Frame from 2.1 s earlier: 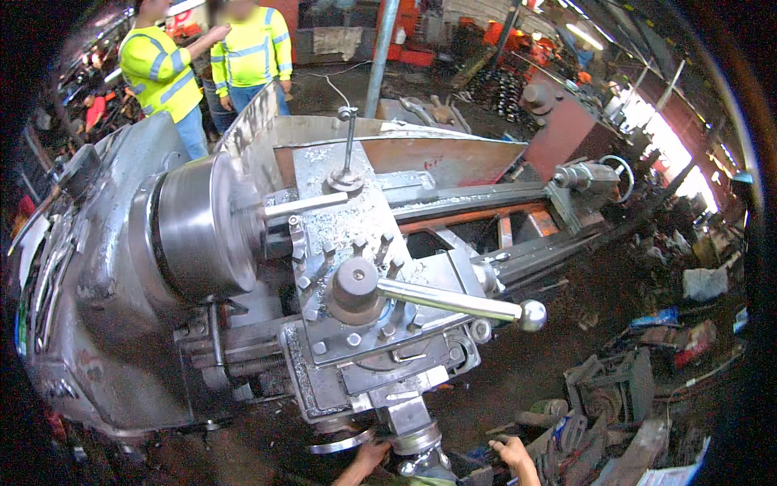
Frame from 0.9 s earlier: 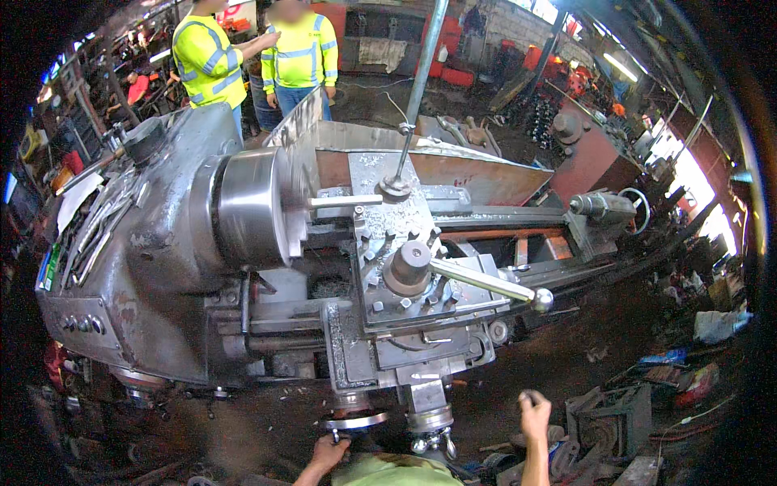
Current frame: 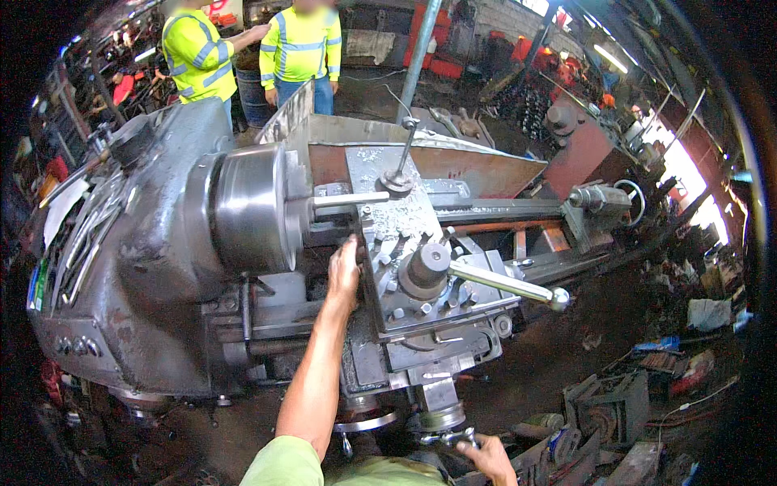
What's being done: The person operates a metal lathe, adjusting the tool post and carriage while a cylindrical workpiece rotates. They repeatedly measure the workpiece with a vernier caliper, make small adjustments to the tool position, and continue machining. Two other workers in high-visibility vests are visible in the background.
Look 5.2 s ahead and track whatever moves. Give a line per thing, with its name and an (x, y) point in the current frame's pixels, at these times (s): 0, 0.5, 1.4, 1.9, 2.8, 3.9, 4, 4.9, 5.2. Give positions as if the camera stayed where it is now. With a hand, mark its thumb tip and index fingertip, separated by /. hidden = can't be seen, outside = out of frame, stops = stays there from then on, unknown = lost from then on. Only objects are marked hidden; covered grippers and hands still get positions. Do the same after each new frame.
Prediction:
chrome cross-slide crank handle: (449, 437) (445, 437) (446, 441) (449, 437) (466, 436) stops
lathe carriage with levered tool post: (425, 273) (415, 276) (427, 274) (450, 271) stops
left hand: (348, 234)/(365, 243) (349, 215)/(367, 216) (340, 251)/(348, 253) (308, 409)/(293, 388) (368, 420)/(370, 419) (341, 442)/(326, 439) (287, 426)/(273, 415) (62, 222)/(62, 218) (95, 259)/(102, 239)
right hand: (460, 446)/(463, 447) (455, 439)/(457, 436) (424, 459)/(428, 464) (424, 464)/(434, 467) (505, 393)/(514, 386) (518, 313)/(527, 305) (508, 327)/(516, 325) (538, 260)/(540, 267) (540, 258)/(544, 265)

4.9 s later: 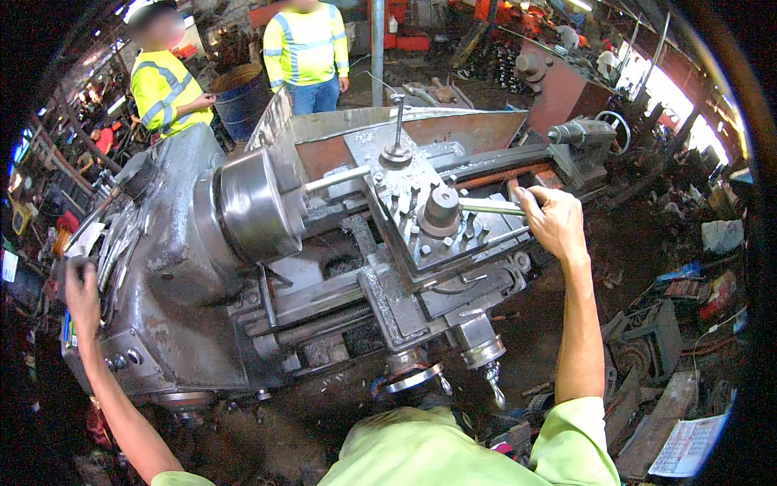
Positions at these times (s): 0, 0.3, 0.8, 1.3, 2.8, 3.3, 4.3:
left hand: (85, 261)/(84, 258) (129, 271)/(131, 254) (371, 174)/(367, 169) (366, 173)/(363, 168) (367, 171)/(352, 173) (365, 176)/(358, 171) (355, 163)/(345, 172)
right hand: (519, 190)/(525, 198) (520, 188)/(529, 196) (518, 187)/(523, 194) (514, 189)/(521, 196) (513, 185)/(521, 192) (515, 189)/(524, 190) (524, 400)/(523, 400)

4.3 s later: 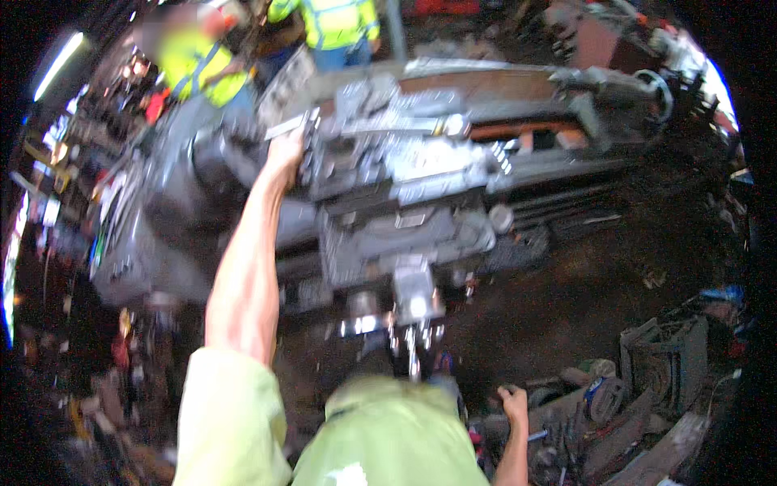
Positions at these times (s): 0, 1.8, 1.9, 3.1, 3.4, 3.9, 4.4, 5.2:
round steel carriage handwheel: (362, 324) (362, 324) (362, 324) (362, 324) (359, 324) (360, 327) (374, 336) (367, 324)
lathe carriage with levered tool post: (370, 136) (370, 136) (370, 136) (370, 136) (361, 154) (377, 167) (371, 161) (346, 144)
left hand: (299, 111)/(303, 120) (313, 120)/(320, 113) (313, 120)/(321, 113) (316, 149)/(333, 150) (336, 140)/(348, 138) (333, 137)/(344, 133) (329, 130)/(342, 129) (341, 147)/(343, 148)
right hand: (500, 388)/(501, 388) (456, 415)/(463, 417) (458, 413)/(464, 414) (463, 387)/(472, 385) (401, 367)/(432, 346) (409, 354)/(424, 343) (355, 371)/(366, 368) (435, 406)/(440, 401)

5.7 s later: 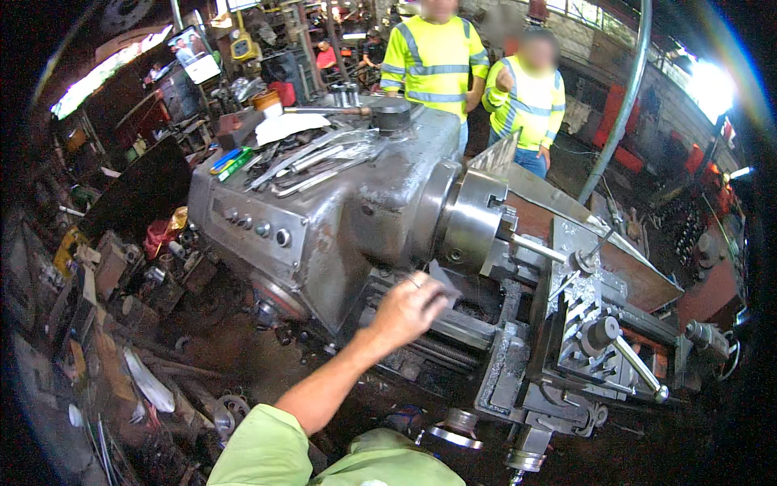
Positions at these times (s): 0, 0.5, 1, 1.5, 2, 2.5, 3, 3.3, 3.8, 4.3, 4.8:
slim metal key wrench: (563, 284) (563, 284) (563, 284) (563, 284) (563, 284) (563, 284) (563, 284) (563, 284) (549, 282) (585, 249) hidden
left hand: (443, 300)/(440, 291) (282, 169)/(268, 155) (532, 419)/(539, 411) (534, 432)/(535, 422) (541, 288)/(547, 286) (558, 271)/(565, 274) (557, 277)/(567, 281) (557, 284)/(567, 283) (559, 284)/(569, 283) (555, 291)/(562, 291) (548, 298)/(563, 267)
right hand: (456, 459)/(457, 457) (466, 482)/(468, 482) outside (552, 485)/(555, 480) (563, 477)/(567, 472) outside/(561, 485) (630, 420)/(643, 405) (578, 324)/(585, 297) (557, 288)/(563, 280) (577, 254)/(582, 259) (560, 306)/(557, 298)

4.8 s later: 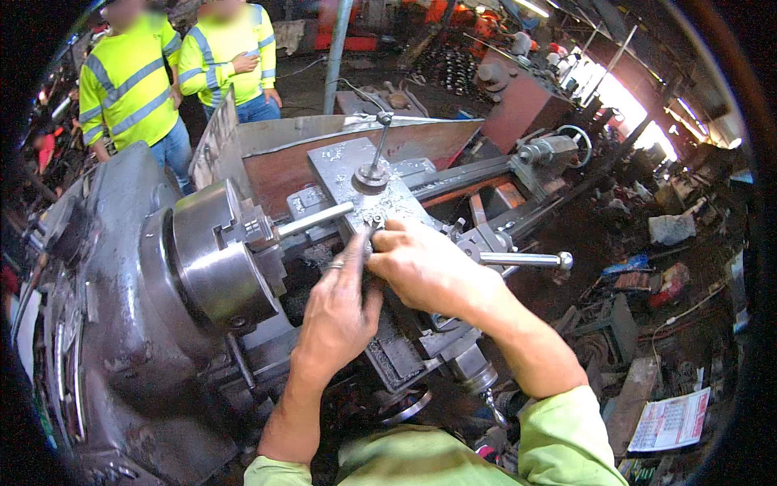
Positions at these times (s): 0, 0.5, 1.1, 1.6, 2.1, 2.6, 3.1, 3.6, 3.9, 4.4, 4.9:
round steel carriage handwheel: (404, 407) (404, 407) (404, 407) (404, 407) (404, 407) (404, 407) (388, 417) (392, 420) stops
chrome cross-slide crank handle: (489, 399) (489, 399) (489, 399) (489, 399) (489, 399) (489, 399) (479, 408) (481, 407) (481, 412) (486, 411) (492, 419)
lathe carriage with levered tool post: (452, 267) (452, 267) (452, 267) (452, 267) (452, 267) (452, 267) (421, 265) (442, 271) (439, 273) (442, 279) (442, 279)
left hand: (370, 281)/(362, 236) (356, 229)/(348, 213) (357, 213)/(339, 212) (371, 201)/(343, 215) (63, 351)/(55, 346) (366, 436)/(346, 441) (397, 399)/(393, 403) (418, 405)/(421, 416) (381, 431)/(382, 441) (414, 427)/(413, 425) (80, 433)/(64, 419)
right hand: (390, 273)/(379, 266) (524, 246)/(530, 242) (518, 253)/(526, 250) (519, 245)/(525, 233) (517, 237)/(523, 228) (546, 286)/(559, 258) (478, 428)/(486, 392) (461, 427)/(459, 423) (478, 407)/(475, 407) (485, 419)/(487, 423) (506, 363)/(505, 350)

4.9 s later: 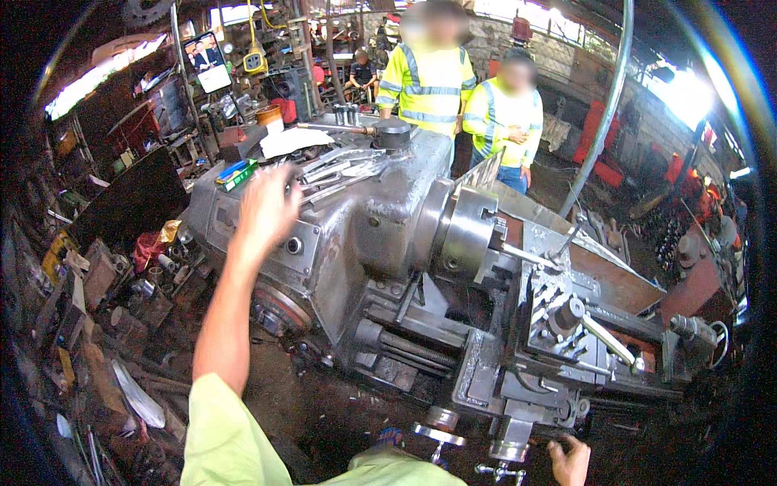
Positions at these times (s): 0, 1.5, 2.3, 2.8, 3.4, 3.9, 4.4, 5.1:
steel vernier caliper: hidden (512, 393) (512, 428) stops
left hand: (299, 195)/(295, 182) (459, 420)/(463, 420) (483, 404)/(487, 402) stops
right hand: (551, 445)/(558, 440) (486, 421)/(497, 398) (501, 432)/(517, 419) stops

